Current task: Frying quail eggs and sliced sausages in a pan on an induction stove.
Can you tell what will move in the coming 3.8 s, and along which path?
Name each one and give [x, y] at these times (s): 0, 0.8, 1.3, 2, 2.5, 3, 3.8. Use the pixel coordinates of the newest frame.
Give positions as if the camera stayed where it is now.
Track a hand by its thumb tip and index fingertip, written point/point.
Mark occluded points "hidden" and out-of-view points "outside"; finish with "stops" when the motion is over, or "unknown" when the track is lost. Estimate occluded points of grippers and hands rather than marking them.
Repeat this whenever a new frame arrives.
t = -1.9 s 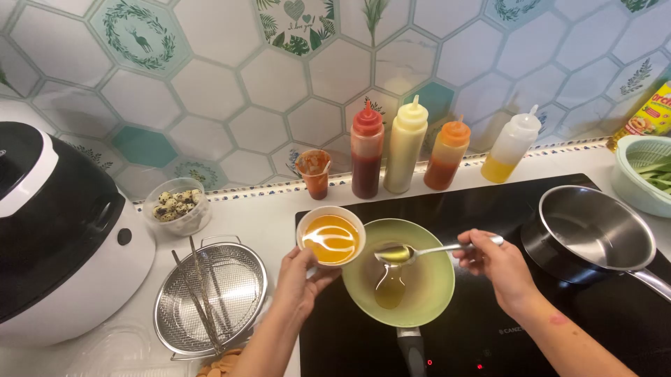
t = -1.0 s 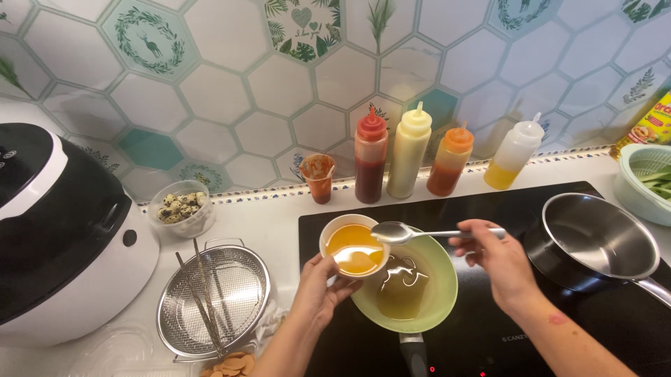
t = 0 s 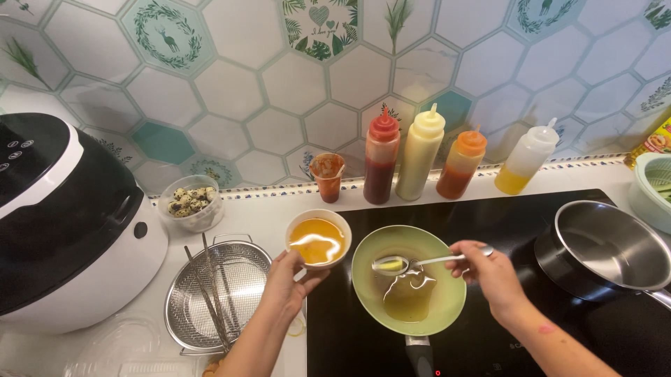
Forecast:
small white bowl of oil: [318, 240] [338, 244] [377, 250] [329, 240] [330, 243] [332, 235] [266, 199]
metal spoon: [428, 261] [465, 247] [415, 247] [448, 268] [457, 259] [373, 216] [281, 199]
left hand: [299, 252]/[294, 250] [319, 258]/[319, 253] [355, 261]/[352, 253] [312, 252]/[316, 248] [313, 258]/[314, 250] [312, 247]/[319, 237] [256, 211]/[258, 205]
right hand: [467, 247]/[453, 253] [511, 236]/[496, 243] [456, 238]/[439, 242] [489, 252]/[474, 260] [490, 250]/[477, 253] [408, 201]/[396, 209] [286, 191]/[294, 187]

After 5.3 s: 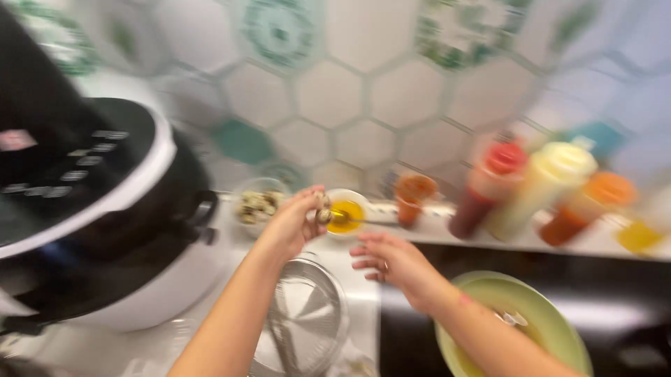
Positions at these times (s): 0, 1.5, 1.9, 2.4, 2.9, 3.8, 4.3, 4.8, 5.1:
green frying pan: [511, 330] outside outside outside outside stops
speckled quail egg: [323, 200] hidden hidden outside outside outside stops
speckled quail egg: [324, 216] outside outside outside hidden hidden hidden hidden hidden
left hand: [320, 203]/[324, 188] outside outside outside outside/[486, 356] outside/[523, 361] outside/[516, 368] stops
right hand: [371, 244]/[362, 240] outside outside outside outside outside outside outside outside

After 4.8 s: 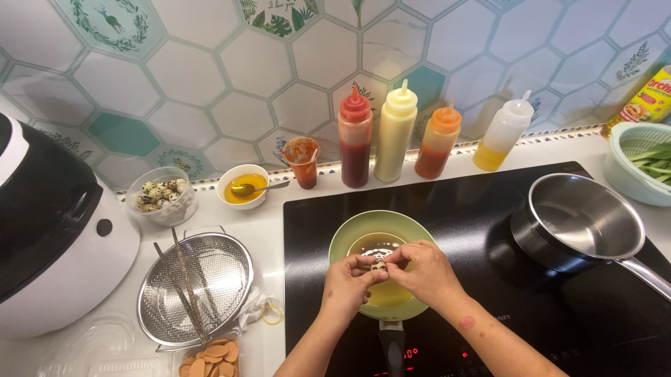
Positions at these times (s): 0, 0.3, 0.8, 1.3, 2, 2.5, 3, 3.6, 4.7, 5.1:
speckled quail egg: [379, 267] [382, 265] [389, 262] [392, 271] [386, 262] [381, 258] [368, 264] [266, 250] stops
speckled quail egg: hidden hidden hidden hidden hidden hidden hidden [255, 271] [367, 253] [375, 248]
left hand: [385, 273]/[375, 263] [386, 273]/[379, 262] [386, 272]/[386, 256] [375, 285]/[386, 267] [389, 278]/[384, 255] [386, 264]/[390, 259] [361, 269]/[369, 267] [254, 272]/[253, 265] [364, 256]/[365, 245] [376, 251]/[374, 241]
right hand: [389, 266]/[390, 263] [393, 264]/[394, 263] [403, 256]/[401, 254] [410, 264]/[409, 260] [406, 257]/[403, 254] [407, 270]/[389, 254] [370, 279]/[362, 254] [269, 262]/[267, 245] [381, 262]/[382, 250] [389, 253]/[383, 242]

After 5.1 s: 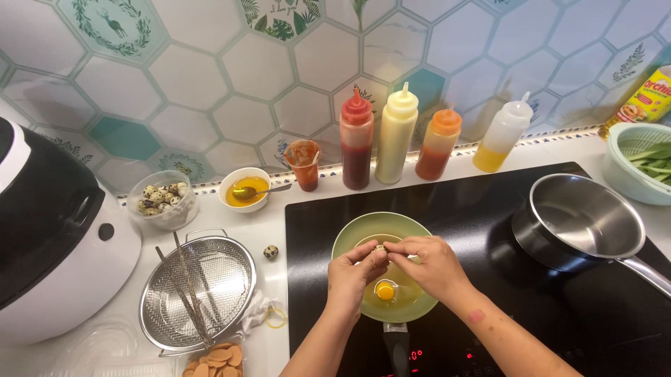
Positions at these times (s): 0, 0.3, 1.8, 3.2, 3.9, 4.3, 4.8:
speckled quail egg: [380, 249] [380, 241] [413, 246] [382, 230] [282, 250] [287, 260] [286, 260]
crumpled white tissue: [257, 311] [257, 311] [257, 311] [257, 311] [257, 311] [273, 299] [274, 298]
left hand: [381, 253]/[378, 243] [381, 243]/[377, 235] [403, 253]/[412, 238] [377, 231]/[382, 228] [266, 252]/[260, 245] [264, 306]/[260, 296] [270, 292]/[268, 293]
right hand: [393, 255]/[387, 244] [391, 246]/[385, 236] [423, 235]/[423, 234] [396, 243]/[382, 230] [281, 257]/[277, 245] [280, 269]/[270, 251] [275, 292]/[275, 287]

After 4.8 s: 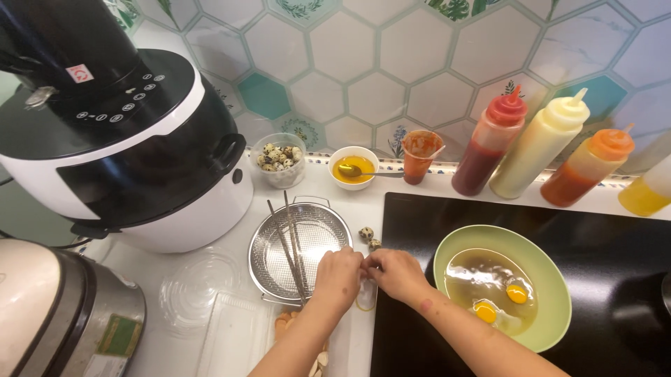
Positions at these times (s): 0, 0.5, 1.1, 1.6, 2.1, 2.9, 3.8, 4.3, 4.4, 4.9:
green frying pan: [502, 289] [502, 289] [502, 289] [502, 289] [480, 281] [496, 280] stops
dark chopstick: [295, 244] [285, 215] [472, 243] [638, 254] [575, 257] [613, 283] [611, 290] [602, 291] [607, 291] [604, 297]
dark chopstick: [285, 250] [277, 215] [468, 240] [640, 260] [581, 262] [618, 290] [615, 297] [607, 298] [612, 297] [609, 303]
left hand: [361, 270]/[358, 270] [298, 257]/[280, 236] [473, 244]/[466, 225] [515, 261]/[519, 260] outside [448, 347]/[425, 345] stops
right hand: [366, 272]/[366, 267] [367, 274]/[365, 264] [478, 283]/[487, 262] [659, 236]/[632, 245] [559, 242]/[557, 253] [578, 265]/[571, 276] [577, 278]/[574, 282] [568, 281]/[566, 277] [573, 280]/[570, 276] [567, 285]/[566, 283]

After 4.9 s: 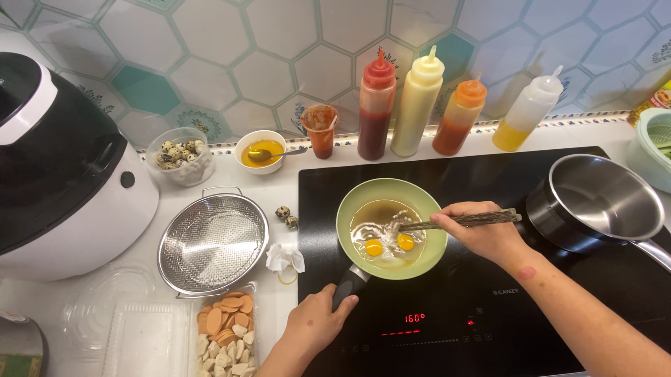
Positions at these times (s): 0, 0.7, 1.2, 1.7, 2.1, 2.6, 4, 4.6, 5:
dark chopstick: [458, 220] [458, 218] [457, 217] [456, 213] [429, 203] [386, 182] [378, 197] stops
dark chopstick: [460, 224] [460, 222] [459, 221] [458, 217] [446, 203] [448, 202] [457, 213] [461, 207] [453, 206]
left hand: [354, 298]/[335, 303] [354, 298]/[334, 308] [355, 298]/[335, 308] [360, 255]/[349, 240] [409, 204]/[424, 188] [391, 192]/[395, 184] [384, 205]/[390, 199] [379, 202]/[388, 197] [378, 199]/[388, 195]
right hand: [435, 218]/[437, 217] [437, 216]/[436, 213] [436, 215]/[436, 210] [434, 213]/[434, 206] [418, 203]/[422, 198] [426, 202]/[440, 194] [436, 203]/[446, 210] [442, 197]/[449, 205] [433, 198]/[442, 198]

